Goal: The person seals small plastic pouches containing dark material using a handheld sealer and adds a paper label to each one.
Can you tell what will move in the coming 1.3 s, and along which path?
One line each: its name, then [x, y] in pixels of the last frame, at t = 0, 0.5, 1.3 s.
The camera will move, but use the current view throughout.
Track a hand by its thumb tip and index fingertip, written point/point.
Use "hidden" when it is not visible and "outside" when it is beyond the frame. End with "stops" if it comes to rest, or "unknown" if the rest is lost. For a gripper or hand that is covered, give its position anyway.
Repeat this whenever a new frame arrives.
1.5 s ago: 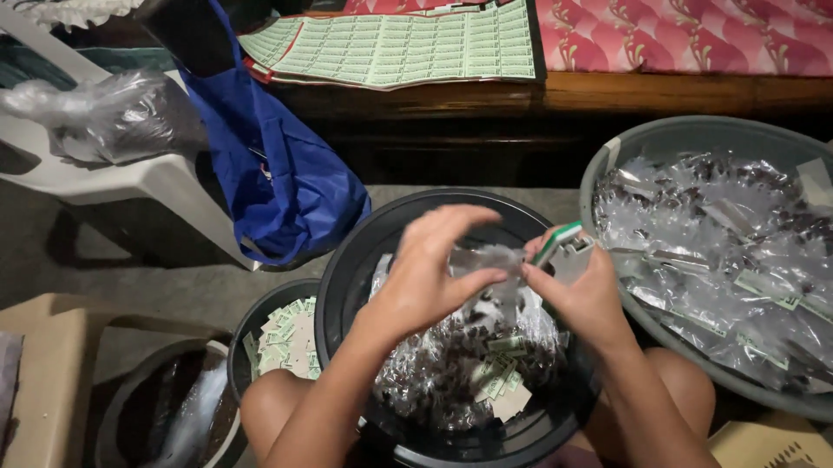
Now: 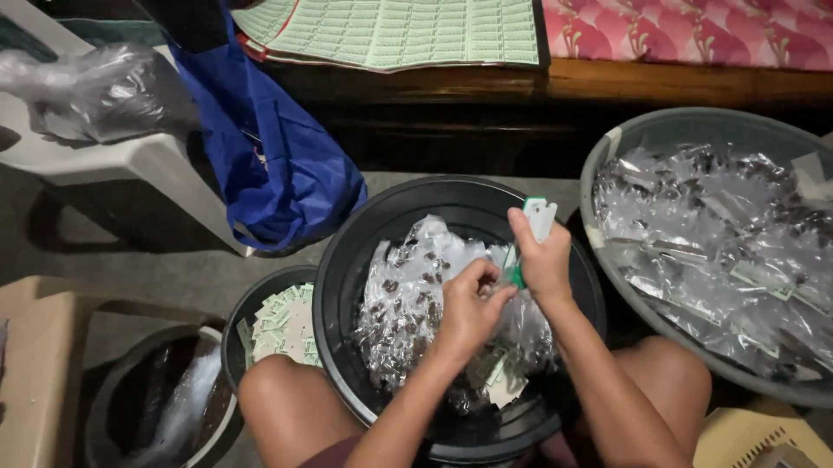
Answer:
green and white handheld stapler: [534, 231] [558, 277] [550, 277]
left hand: [517, 293]/[502, 281] [496, 282]/[466, 267] [510, 299]/[487, 260]
right hand: [510, 213]/[520, 235] [518, 286]/[534, 275] [515, 299]/[529, 285]

